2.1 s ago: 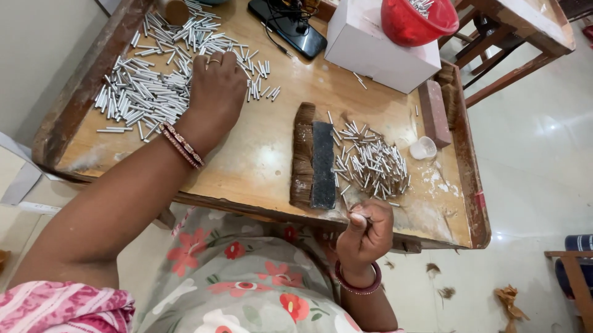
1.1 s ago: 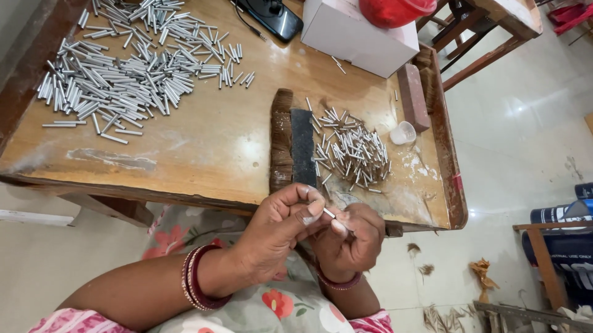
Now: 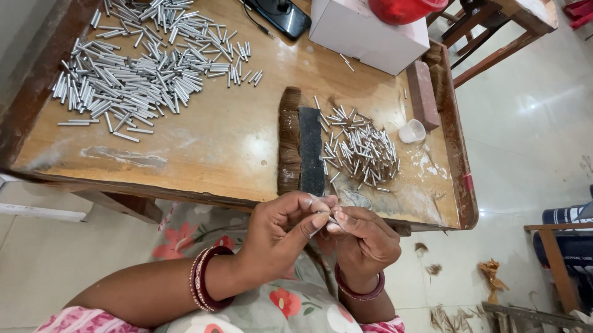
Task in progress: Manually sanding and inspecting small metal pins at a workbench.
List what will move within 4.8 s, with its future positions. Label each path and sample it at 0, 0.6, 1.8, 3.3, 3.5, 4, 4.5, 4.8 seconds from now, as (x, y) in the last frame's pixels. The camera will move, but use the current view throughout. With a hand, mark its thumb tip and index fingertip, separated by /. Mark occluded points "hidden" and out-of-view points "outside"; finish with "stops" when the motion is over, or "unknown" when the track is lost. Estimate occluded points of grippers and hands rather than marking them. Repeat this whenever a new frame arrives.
left hand: (319, 217)/(324, 216) (299, 195)/(297, 142) (279, 195)/(277, 187) (311, 210)/(306, 215) (244, 111)/(247, 108) (263, 124)/(281, 110) (315, 198)/(319, 200) (317, 202)/(321, 204)
right hand: (338, 217)/(341, 216) (313, 197)/(319, 181) (298, 189)/(301, 184) (319, 210)/(323, 210) (356, 217)/(357, 209) (378, 215)/(379, 207) (348, 222)/(345, 212) (341, 224)/(346, 216)

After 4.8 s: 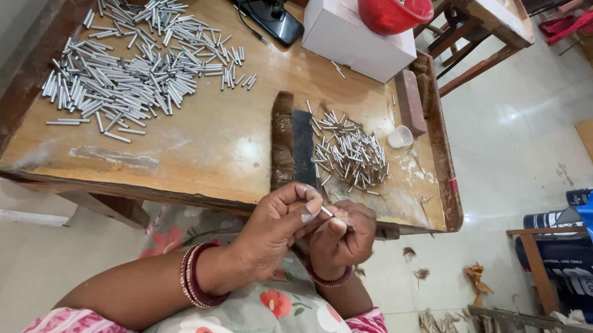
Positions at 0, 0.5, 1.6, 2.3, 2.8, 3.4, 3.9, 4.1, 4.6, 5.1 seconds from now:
left hand: (313, 201)/(316, 203) (313, 210)/(316, 209) (284, 204)/(284, 145) (253, 163)/(236, 132) (277, 195)/(272, 188) (308, 206)/(297, 209) (291, 198)/(286, 202) (306, 215)/(300, 216) (245, 115)/(244, 113) (217, 72)/(217, 63)
right hand: (337, 222)/(341, 215) (339, 217)/(349, 218) (331, 184)/(345, 166) (282, 193)/(284, 190) (288, 191)/(292, 184) (315, 213)/(321, 200) (322, 216)/(325, 200) (303, 228)/(311, 205) (338, 216)/(339, 209) (340, 211)/(344, 207)

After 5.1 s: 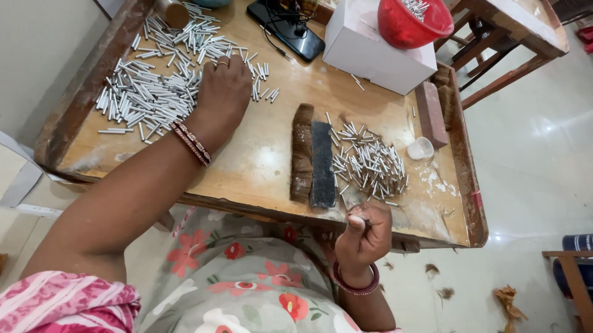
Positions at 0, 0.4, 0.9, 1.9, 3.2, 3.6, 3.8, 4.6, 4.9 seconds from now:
small silver metal tube: hidden (341, 199) (343, 217) (343, 225) hidden hidden hidden hidden hidden
left hand: (239, 83)/(240, 75) (335, 194)/(334, 190) (330, 207)/(334, 208) (333, 222)/(333, 224) (313, 214)/(315, 155) (277, 177)/(260, 138) (276, 190)/(273, 164) (316, 215)/(307, 215) (324, 220)/(319, 221)
right hand: (355, 216)/(359, 213) (359, 223)/(357, 216) (353, 227)/(356, 221) (346, 225)/(352, 225) (324, 205)/(327, 195) (303, 208)/(308, 206) (298, 196)/(299, 199) (327, 219)/(333, 213) (324, 230)/(329, 213)

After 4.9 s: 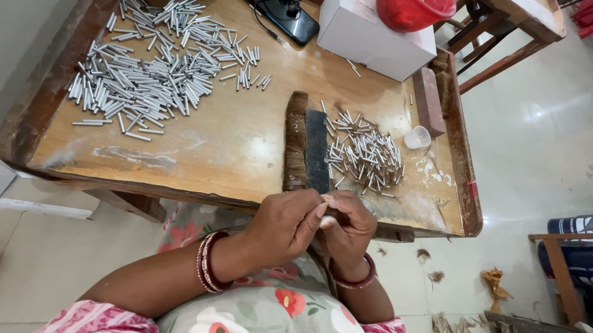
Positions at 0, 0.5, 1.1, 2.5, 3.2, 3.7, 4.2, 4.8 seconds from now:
small silver metal tube: hidden hidden (337, 168) (347, 213) (339, 207) hidden hidden hidden
left hand: (324, 209)/(319, 210) (266, 117)/(264, 115) (326, 171)/(328, 166) (332, 210)/(332, 207) (332, 210)/(333, 205) (316, 199)/(313, 135) (277, 164)/(266, 130) (290, 192)/(289, 185)
right hand: (323, 219)/(327, 203) (347, 212)/(348, 206) (350, 207)/(349, 203) (348, 219)/(363, 216) (346, 210)/(351, 209) (325, 192)/(331, 183) (304, 186)/(306, 181) (309, 184)/(311, 183)

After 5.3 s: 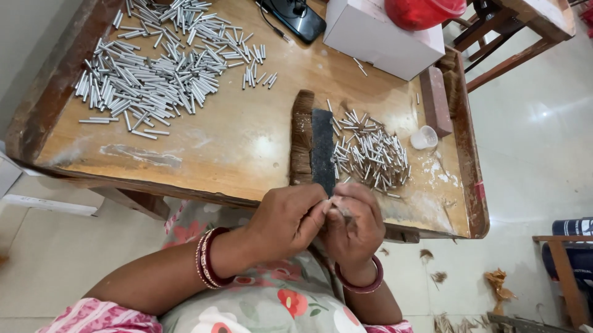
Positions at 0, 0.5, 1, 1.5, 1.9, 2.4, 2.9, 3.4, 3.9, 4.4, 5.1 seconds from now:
small silver metal tube: hidden hidden hidden (346, 198) (346, 209) (344, 211) (346, 220) hidden hidden hidden hidden
left hand: (325, 205)/(318, 207) (334, 205)/(325, 201) (263, 81)/(261, 69) (337, 190)/(338, 192) (334, 198)/(335, 199) (332, 207)/(333, 206) (336, 215)/(337, 218) (311, 188)/(314, 165) (268, 171)/(261, 134) (294, 197)/(292, 185) (325, 208)/(317, 211)
right hand: (331, 207)/(339, 200) (346, 211)/(348, 207) (365, 208)/(367, 205) (363, 213)/(360, 207) (356, 218)/(362, 212) (353, 219)/(365, 218) (351, 219)/(354, 220) (363, 185)/(367, 184) (312, 201)/(319, 198) (304, 190)/(309, 184) (331, 209)/(337, 205)

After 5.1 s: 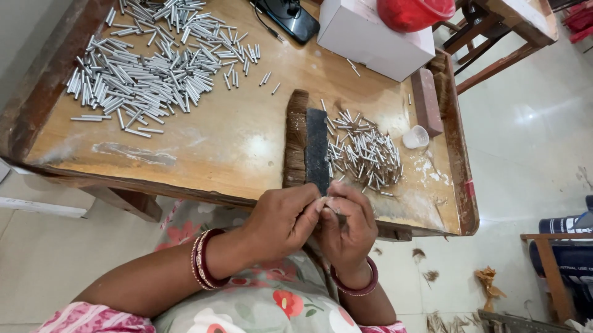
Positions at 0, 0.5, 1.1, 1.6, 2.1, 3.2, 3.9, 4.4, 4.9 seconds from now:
small silver metal tube: (275, 88) (275, 88) (307, 141) (343, 202) (345, 213) (344, 218) hidden hidden hidden
left hand: (321, 204)/(313, 208) (324, 196)/(316, 194) (298, 120)/(307, 107) (330, 193)/(332, 194) (331, 204)/(335, 204) (329, 215)/(333, 214) (273, 170)/(266, 131) (289, 197)/(290, 178) (299, 200)/(294, 185)
right hand: (326, 206)/(333, 201) (342, 209)/(343, 205) (358, 209)/(359, 203) (361, 216)/(356, 207) (349, 218)/(361, 221) (344, 217)/(349, 218) (308, 207)/(315, 200) (302, 189)/(305, 186) (330, 205)/(334, 199)

